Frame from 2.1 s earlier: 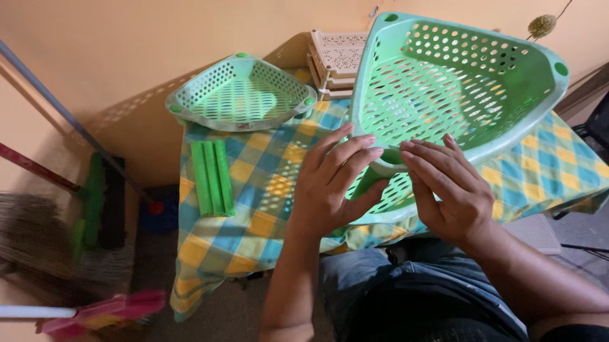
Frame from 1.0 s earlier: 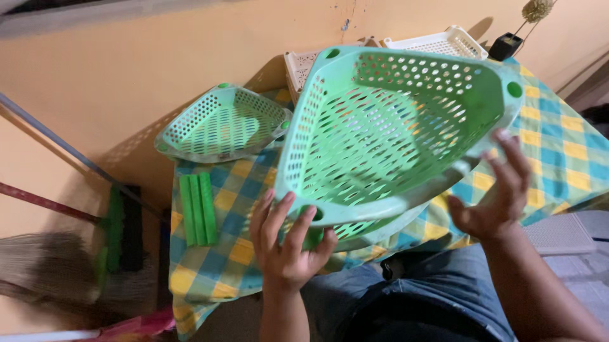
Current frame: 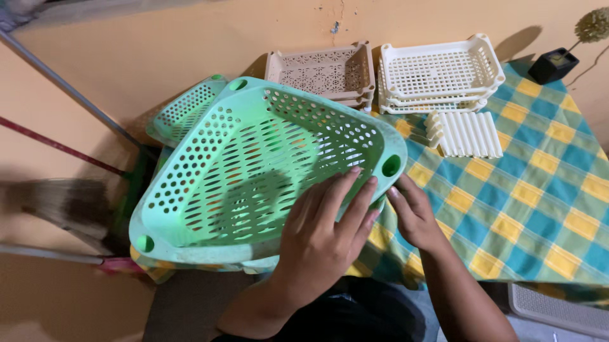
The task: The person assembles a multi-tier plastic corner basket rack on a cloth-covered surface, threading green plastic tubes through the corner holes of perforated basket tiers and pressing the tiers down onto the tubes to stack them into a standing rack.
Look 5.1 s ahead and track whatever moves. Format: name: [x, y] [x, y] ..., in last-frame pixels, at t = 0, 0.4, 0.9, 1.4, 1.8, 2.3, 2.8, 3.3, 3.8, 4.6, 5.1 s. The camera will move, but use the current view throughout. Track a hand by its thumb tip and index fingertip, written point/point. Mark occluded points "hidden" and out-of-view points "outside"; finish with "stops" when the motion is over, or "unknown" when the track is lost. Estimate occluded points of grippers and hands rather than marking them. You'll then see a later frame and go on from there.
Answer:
green two-tier corner basket rack: [266, 176] [251, 192] [203, 189] [165, 207] [165, 196] [171, 181] [179, 179] [198, 181] [167, 183] [172, 170] [181, 155]
left hand: [374, 213]/[372, 180] [350, 221]/[344, 190] [257, 232]/[256, 205] [201, 202]/[207, 182] [198, 185]/[207, 166] [207, 182]/[214, 159] [214, 181]/[219, 161] [233, 258]/[170, 211] [251, 291]/[227, 282] [114, 324]/[109, 286] [240, 289]/[207, 249]
right hand: [391, 191]/[382, 170] [359, 209]/[354, 196] [291, 241]/[294, 225] [255, 207]/[230, 235] [258, 181]/[238, 221] [265, 175]/[243, 213] [273, 177]/[250, 206] [283, 188]/[250, 213] [215, 224]/[185, 225] [288, 232]/[267, 226] [268, 243]/[232, 234]

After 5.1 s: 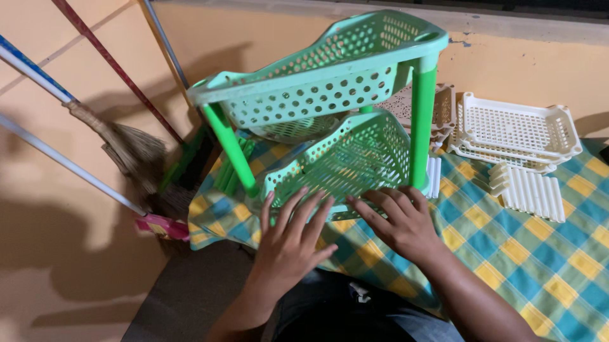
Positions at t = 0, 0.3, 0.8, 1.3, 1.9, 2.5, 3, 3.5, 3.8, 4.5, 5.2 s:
green two-tier corner basket rack: [328, 119] [336, 107] [374, 152] [396, 160] [389, 163] [396, 159] [399, 157] [412, 153] [430, 151] [447, 148] [446, 149]
left hand: [336, 248]/[328, 201] [317, 208]/[323, 193] [312, 212]/[316, 206] [324, 219]/[326, 207] [329, 245]/[326, 207] [427, 156]/[449, 133] [422, 158]/[441, 145] [419, 176]/[442, 155] [429, 189]/[452, 168] [446, 205]/[460, 190] [410, 207]/[421, 187]
right hand: [372, 215]/[351, 195] [360, 220]/[357, 204] [440, 197]/[397, 197] [437, 198]/[397, 207] [420, 189]/[384, 200] [425, 182]/[388, 200] [425, 190]/[392, 212] [424, 201]/[390, 221] [432, 203]/[396, 209] [441, 210]/[412, 193] [439, 225]/[452, 216]

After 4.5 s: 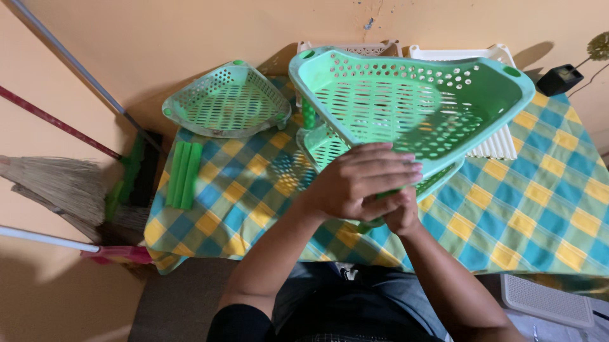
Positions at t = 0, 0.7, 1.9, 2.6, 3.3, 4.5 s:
green plastic tube: [192, 176] [192, 176] [192, 176] [204, 161] [209, 154] [445, 137]
left hand: [408, 199]/[420, 179] [371, 206]/[378, 182] [236, 198]/[219, 194] [249, 202]/[235, 194] [257, 190]/[244, 188] [372, 230]/[367, 217]
right hand: [405, 196]/[372, 178] [405, 210]/[416, 198] [253, 195]/[237, 176] [242, 187]/[244, 177] [247, 167]/[249, 160] [450, 174]/[426, 170]

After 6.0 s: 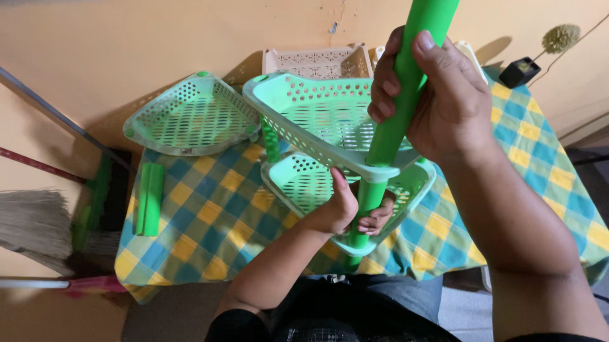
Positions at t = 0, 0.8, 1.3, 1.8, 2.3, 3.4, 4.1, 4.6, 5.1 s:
green two-tier corner basket rack: [347, 147] [347, 142] [340, 147] [342, 148] [339, 149] [342, 150] [346, 150] [349, 142] [346, 129]
green plastic tube: [409, 81] [402, 63] [397, 66] [400, 67] [402, 67] [404, 74] [411, 84] [414, 85] [405, 97]
left hand: [325, 166]/[367, 215] [330, 161]/[366, 213] [328, 161]/[363, 216] [327, 164]/[366, 218] [326, 168]/[365, 219] [326, 169]/[364, 222] [326, 172]/[362, 226] [323, 177]/[361, 222] [326, 179]/[373, 205]
right hand: [431, 42]/[394, 59] [404, 48]/[376, 60] outside/[392, 83] [457, 4]/[400, 92] outside/[388, 97] outside/[409, 80] [489, 5]/[413, 88] [499, 8]/[411, 90] [479, 28]/[396, 111]

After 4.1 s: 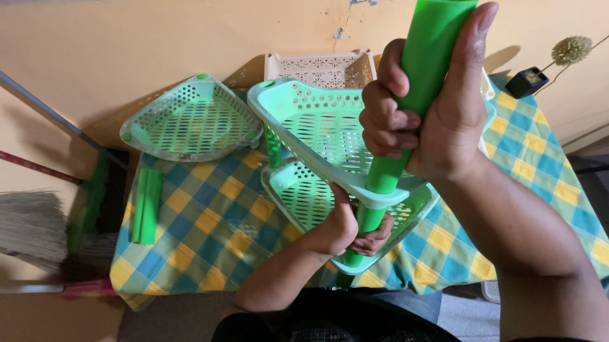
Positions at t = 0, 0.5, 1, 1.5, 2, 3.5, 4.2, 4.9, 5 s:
green two-tier corner basket rack: [347, 157] [350, 148] [348, 136] [356, 127] [357, 135] stops
green plastic tube: [417, 95] [419, 97] [410, 109] [414, 137] [414, 128] stops
green plastic tube: [150, 206] [150, 206] [150, 206] [150, 206] [150, 206] [171, 195] [175, 197] [236, 193] [254, 194]
left hand: [326, 180]/[361, 236] [323, 185]/[361, 231] [327, 186]/[373, 213] [339, 186]/[381, 204] [341, 221]/[355, 191] [203, 222]/[187, 228] [208, 226]/[196, 231] [226, 232]/[228, 232] [236, 232]/[241, 232]
right hand: [501, 18]/[419, 101] [512, 22]/[417, 104] [490, 41]/[400, 124] [479, 94]/[390, 144] [412, 181]/[424, 157] [230, 226]/[224, 214] [229, 226]/[224, 216] [246, 187]/[222, 184] [264, 191]/[248, 192]

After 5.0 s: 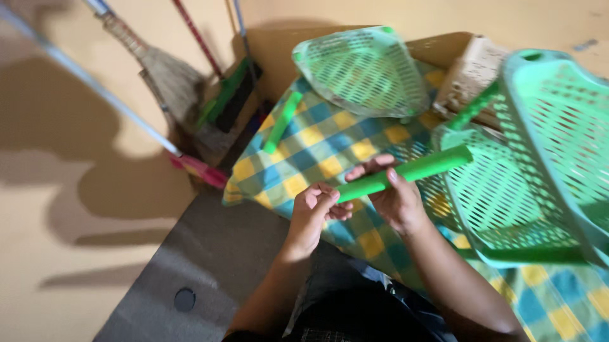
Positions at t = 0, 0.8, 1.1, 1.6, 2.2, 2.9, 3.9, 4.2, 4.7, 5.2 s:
green two-tier corner basket rack: [542, 171] [542, 171] [542, 171] [502, 154] [493, 171] [529, 208] [541, 195] [566, 196] stops
green plastic tube: outside outside outside outside [480, 114] [438, 54] [596, 59] outside outside outside
green plastic tube: [404, 174] [589, 330] outside outside outside outside outside outside outside outside
left hand: [334, 192]/[336, 195] [431, 267]/[423, 266] [474, 291]/[473, 282] [475, 242]/[489, 225] [424, 249]/[439, 243] [405, 235]/[415, 242] [405, 196]/[417, 200] [404, 242]/[438, 192] [506, 288]/[513, 260] [517, 257]/[517, 275]
right hand: [394, 173]/[372, 165] [512, 294]/[496, 304] [535, 287]/[534, 304] [528, 284]/[528, 296] [583, 254]/[601, 260] [607, 300]/outside [480, 282]/[516, 302] [487, 275]/[516, 292] [492, 278]/[520, 283] outside

